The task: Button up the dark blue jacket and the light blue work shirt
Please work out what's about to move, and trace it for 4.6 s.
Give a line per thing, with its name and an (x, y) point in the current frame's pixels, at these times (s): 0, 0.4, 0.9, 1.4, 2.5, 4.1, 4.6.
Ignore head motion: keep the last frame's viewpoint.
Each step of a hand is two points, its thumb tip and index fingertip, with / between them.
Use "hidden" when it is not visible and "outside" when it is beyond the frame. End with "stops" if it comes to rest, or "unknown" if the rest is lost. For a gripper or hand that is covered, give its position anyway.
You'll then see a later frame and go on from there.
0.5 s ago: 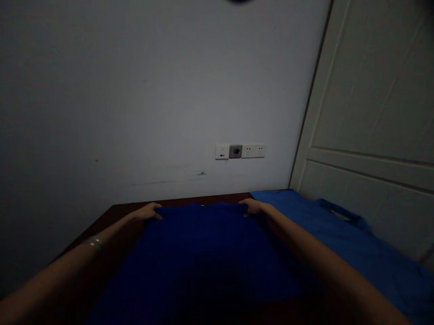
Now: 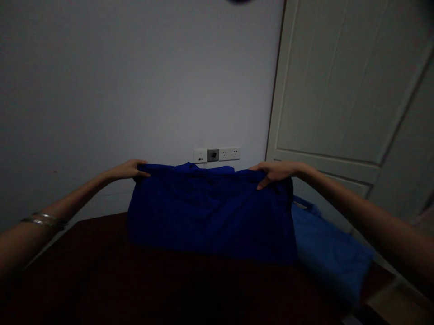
dark blue jacket: (212, 213) (225, 196) (255, 201) (266, 200) (271, 215) (260, 215) (267, 214)
left hand: (150, 176)/(149, 174) (173, 146)/(173, 143) (210, 146)/(212, 143) (228, 145)/(231, 142) (244, 182)/(244, 174) (223, 186)/(223, 186) (206, 203)/(208, 195)
right hand: (260, 192)/(242, 183) (267, 178)/(250, 163) (284, 192)/(270, 171) (291, 194)/(280, 172) (292, 212)/(289, 202) (244, 219)/(246, 217) (246, 182)/(249, 177)

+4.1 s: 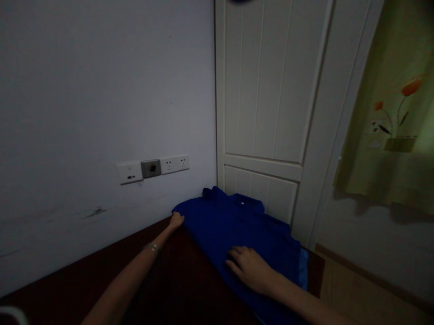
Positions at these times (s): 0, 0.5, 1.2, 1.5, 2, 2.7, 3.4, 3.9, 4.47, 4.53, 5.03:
dark blue jacket: (232, 238) (235, 233) (234, 227) (241, 234) stops
left hand: (182, 217)/(182, 217) (160, 255)/(163, 239) outside/(82, 319) outside/(71, 317) outside/(78, 319) outside unknown
right hand: (228, 261)/(226, 254) (210, 203)/(211, 195) (202, 201)/(204, 194) (171, 229)/(169, 217) outside outside outside outside outside outside (229, 302)/(211, 270)

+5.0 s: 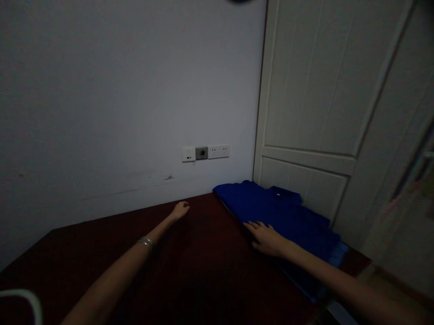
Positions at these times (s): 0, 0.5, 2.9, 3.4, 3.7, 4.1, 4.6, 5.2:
dark blue jacket: (273, 215) (273, 215) (266, 214) (256, 167) (243, 145) (221, 141) (200, 138) (32, 126)
light blue work shirt: (336, 259) (336, 259) (270, 245) (265, 193) (251, 191) (234, 194) (215, 210) (4, 160)
left hand: (187, 207)/(189, 206) (214, 200)/(220, 195) unknown
right hand: (255, 244)/(243, 223) (272, 261)/(259, 238) (282, 242)/(271, 238) (299, 180)/(291, 183) (293, 151)/(294, 162) (284, 129)/(292, 145) (248, 152)/(239, 158) (168, 129)/(157, 138)

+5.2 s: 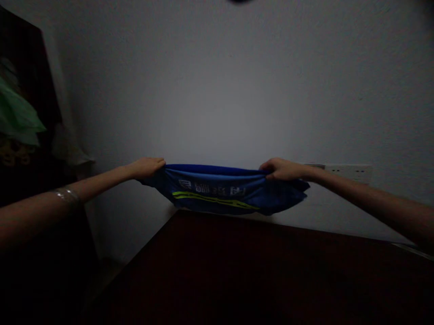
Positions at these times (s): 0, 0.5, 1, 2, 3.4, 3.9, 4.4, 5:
dark blue jacket: (214, 170) (211, 255) (213, 252) (213, 264) hidden (202, 307) (227, 298) (233, 283)
light blue work shirt: (218, 192) (181, 289) (177, 254) stops
left hand: (156, 168)/(162, 168) (142, 276)/(151, 267) (155, 250)/(156, 253) (122, 218)/(125, 217) unknown

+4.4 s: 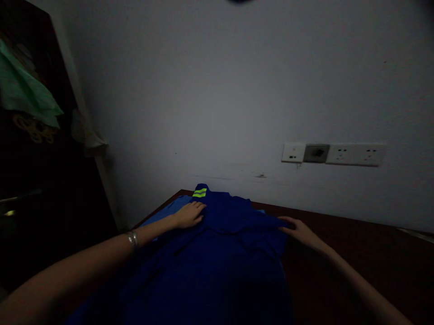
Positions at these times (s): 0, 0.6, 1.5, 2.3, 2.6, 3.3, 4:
dark blue jacket: (214, 257) (223, 248) (219, 241) (224, 235) (225, 233) (225, 240) (228, 246)
left hand: (202, 217)/(207, 208) (228, 199)/(231, 201) (237, 197)/(237, 192) (244, 187)/(243, 181) (252, 198)/(253, 196) (258, 213)/(256, 198) (240, 195)/(242, 196)
right hand: (280, 227)/(275, 221) (258, 226)/(252, 209) (249, 201)/(244, 198) (259, 191)/(255, 193) (266, 198)/(258, 195) (285, 195)/(279, 192) (325, 198)/(323, 192)

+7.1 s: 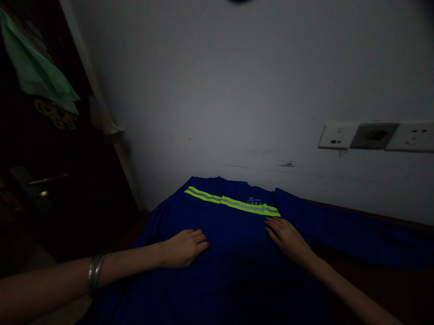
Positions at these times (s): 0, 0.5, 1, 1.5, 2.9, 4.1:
dark blue jacket: (224, 251) (224, 251) (224, 251) (224, 251) (218, 242) (224, 243)
left hand: (201, 257)/(211, 253) (211, 312)/(227, 296) (214, 313)/(227, 302) (240, 316)/(247, 300) (136, 271)/(128, 265) (219, 194)/(221, 199)
right hand: (268, 229)/(264, 222) (294, 220)/(294, 224) (288, 217)/(290, 221) (288, 209)/(288, 211) (229, 197)/(226, 196) (231, 205)/(226, 203)

